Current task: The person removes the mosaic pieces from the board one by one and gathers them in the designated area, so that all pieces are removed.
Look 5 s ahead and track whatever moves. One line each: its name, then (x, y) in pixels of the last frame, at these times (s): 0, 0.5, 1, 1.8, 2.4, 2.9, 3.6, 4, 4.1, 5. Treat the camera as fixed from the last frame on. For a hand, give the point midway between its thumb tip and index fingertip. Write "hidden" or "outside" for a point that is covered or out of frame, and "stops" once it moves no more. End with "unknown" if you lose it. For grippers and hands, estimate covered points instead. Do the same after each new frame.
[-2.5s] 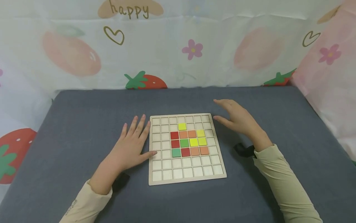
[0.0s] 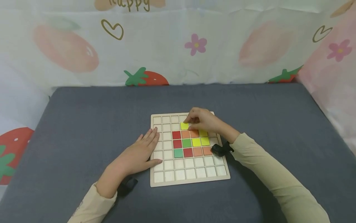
yellow square mosaic tile: (185, 126) (185, 126) (185, 125) (201, 118) (216, 116) (223, 115) (228, 116) stops
right hand: (183, 125) (184, 124) (184, 122) (199, 115) (214, 113) (221, 112) (225, 113) stops

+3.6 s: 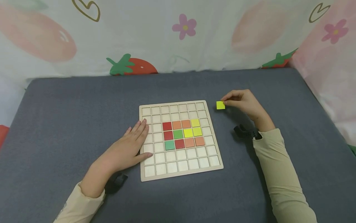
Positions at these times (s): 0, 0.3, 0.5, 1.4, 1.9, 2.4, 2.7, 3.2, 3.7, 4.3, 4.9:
right hand: (217, 102) (219, 103) (219, 103) (219, 103) (219, 103) (220, 103) (221, 103) (218, 102) (211, 104) (192, 112) (178, 117)

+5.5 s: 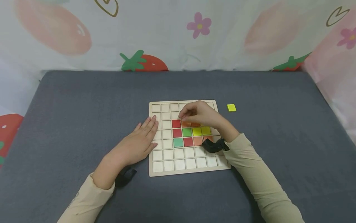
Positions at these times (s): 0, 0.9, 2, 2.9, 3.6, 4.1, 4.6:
red square mosaic tile: (176, 124) (176, 124) (176, 123) (177, 123) (183, 121) (194, 121) hidden
right hand: (179, 120) (176, 122) (176, 121) (176, 121) (182, 118) (192, 117) unknown

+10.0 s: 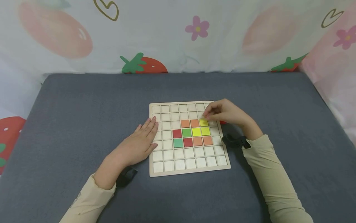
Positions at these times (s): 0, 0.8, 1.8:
right hand: (201, 118) (189, 120) (184, 121)

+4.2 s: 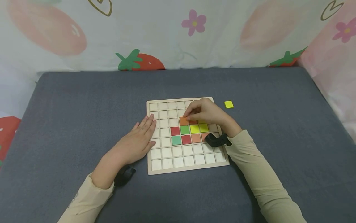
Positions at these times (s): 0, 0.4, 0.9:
orange square mosaic tile: (184, 121) (187, 120) (192, 118)
right hand: (183, 118) (185, 116) (191, 115)

